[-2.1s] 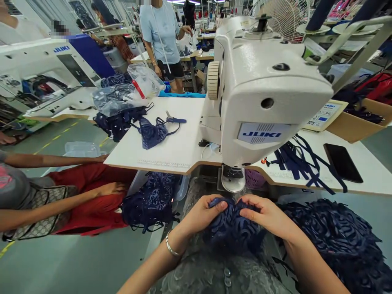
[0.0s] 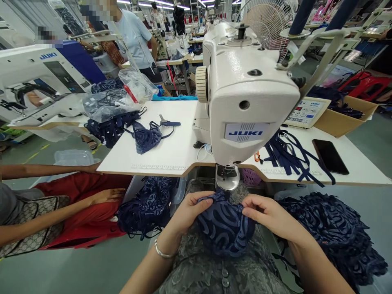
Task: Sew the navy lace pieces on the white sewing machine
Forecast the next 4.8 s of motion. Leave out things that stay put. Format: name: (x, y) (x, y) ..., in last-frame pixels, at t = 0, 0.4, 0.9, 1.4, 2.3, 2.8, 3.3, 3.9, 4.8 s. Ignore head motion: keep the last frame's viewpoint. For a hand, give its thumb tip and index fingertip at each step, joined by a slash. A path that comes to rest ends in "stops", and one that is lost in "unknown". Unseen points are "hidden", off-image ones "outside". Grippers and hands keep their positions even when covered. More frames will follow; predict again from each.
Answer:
navy lace bra: (225, 225) (220, 221) (221, 219) (219, 214) (223, 204) (208, 205) (231, 180) (229, 177) (228, 176)
left hand: (213, 201)/(216, 194) (207, 197)/(211, 190) (204, 194)/(208, 187) (216, 206)/(222, 195) (208, 201)/(215, 198) (189, 178)/(190, 187) (222, 194)/(231, 183) (222, 192)/(231, 181) (225, 190)/(230, 178)
right hand: (243, 208)/(247, 214) (238, 201)/(239, 207) (234, 201)/(232, 201) (235, 204)/(222, 202) (228, 211)/(221, 208) (243, 190)/(245, 197) (235, 175)/(238, 168) (237, 171)/(234, 174) (236, 169)/(233, 174)

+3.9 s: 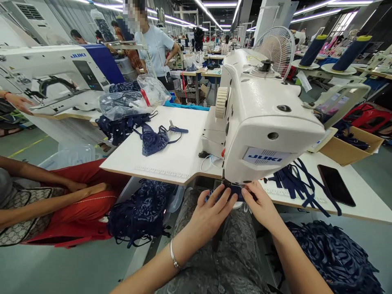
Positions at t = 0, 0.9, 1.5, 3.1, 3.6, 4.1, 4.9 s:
navy lace bra: (234, 194) (234, 192) (231, 192) (200, 229) (206, 220) (229, 236) (220, 236)
left hand: (226, 209)/(235, 197) (228, 207)/(235, 194) (228, 211)/(233, 196) (170, 231)/(168, 235) (123, 215)/(125, 215) (180, 189)/(184, 192) (216, 212)/(217, 218)

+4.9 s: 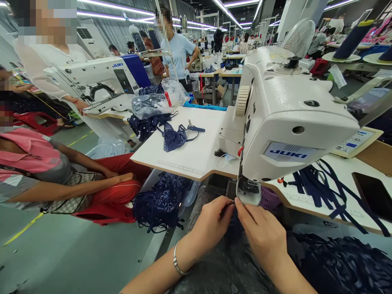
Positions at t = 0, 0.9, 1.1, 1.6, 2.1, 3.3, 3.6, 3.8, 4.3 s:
navy lace bra: (236, 229) (238, 227) (237, 230) (239, 232) (244, 221) (241, 220) (246, 223) (246, 225) (249, 222)
left hand: (232, 206)/(232, 212) (233, 206)/(230, 218) (235, 214)/(234, 217) (238, 217)/(235, 217) (241, 219)/(241, 215) (242, 223)/(244, 225) (244, 222)/(243, 227) (246, 224)/(245, 222) (246, 226)/(250, 214)
right hand: (244, 212)/(236, 200) (245, 210)/(240, 202) (246, 213)/(238, 202) (246, 219)/(237, 204) (252, 212)/(250, 205) (248, 219)/(237, 218) (251, 219)/(246, 216) (252, 224)/(252, 226) (255, 227)/(254, 235)

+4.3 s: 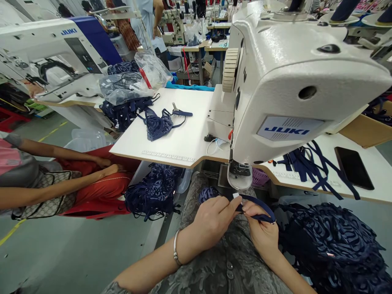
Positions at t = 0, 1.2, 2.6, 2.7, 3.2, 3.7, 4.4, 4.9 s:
navy lace bra: (240, 206) (247, 172) (236, 169) (236, 168) (236, 171) (235, 169) (239, 170) (201, 183)
left hand: (238, 211)/(241, 198) (239, 196)/(247, 187) (245, 187)/(245, 173) (245, 187)/(245, 173) (245, 187)/(245, 173) (245, 186)/(243, 172) (246, 188)/(248, 173) unknown
right hand: (246, 210)/(245, 217) (245, 174)/(247, 170) (248, 156)/(245, 151) (248, 156)/(246, 151) (245, 158)/(244, 161) (243, 160)/(242, 162) (247, 157)/(245, 153) unknown

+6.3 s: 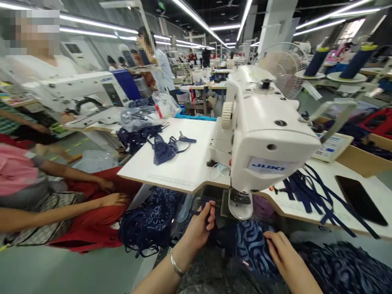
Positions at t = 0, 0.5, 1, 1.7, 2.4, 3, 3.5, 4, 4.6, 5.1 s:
navy lace bra: (251, 249) (222, 239) (247, 245) (248, 228) (247, 224) (248, 222) (248, 222) (249, 223) (246, 221) (253, 234)
left hand: (212, 201)/(215, 205) (242, 267)/(229, 232) (252, 232)/(243, 218) (235, 222)/(248, 212) (235, 218)/(244, 204) (238, 218)/(244, 203) (237, 219)/(242, 204) (236, 216)/(241, 203) (239, 219)/(240, 212) (226, 219)/(240, 210)
right hand: (269, 241)/(262, 235) (233, 245)/(230, 250) (258, 242)/(251, 228) (256, 201)/(257, 207) (251, 196)/(249, 202) (252, 196)/(251, 204) (251, 196)/(251, 204) (251, 196)/(253, 205) (260, 218)/(260, 223) (243, 202)/(243, 204)

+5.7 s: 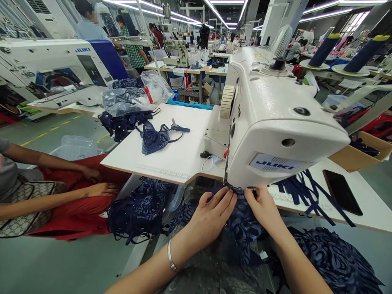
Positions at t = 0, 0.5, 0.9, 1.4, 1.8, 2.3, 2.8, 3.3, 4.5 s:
navy lace bra: (245, 225) (244, 224) (244, 222) (247, 222) (244, 220) (243, 218) (243, 223) (246, 214) (244, 209)
navy strap: hidden hidden hidden (300, 184) (333, 158) (271, 190) (264, 189) (256, 191) (247, 194)
left hand: (224, 211)/(235, 198) (224, 210)/(235, 197) (218, 205)/(234, 195) (222, 206)/(236, 196) (223, 208)/(233, 200) (243, 262)/(237, 202) (230, 215)/(238, 208) (234, 222)/(245, 213) (238, 219)/(246, 207)
right hand: (246, 187)/(246, 186) (246, 188)/(245, 184) (246, 185)/(244, 186) (301, 185)/(301, 185) (370, 157)/(362, 167) (279, 184)/(268, 185) (249, 190)/(250, 188) (244, 190)/(245, 192) (247, 183)/(245, 187)

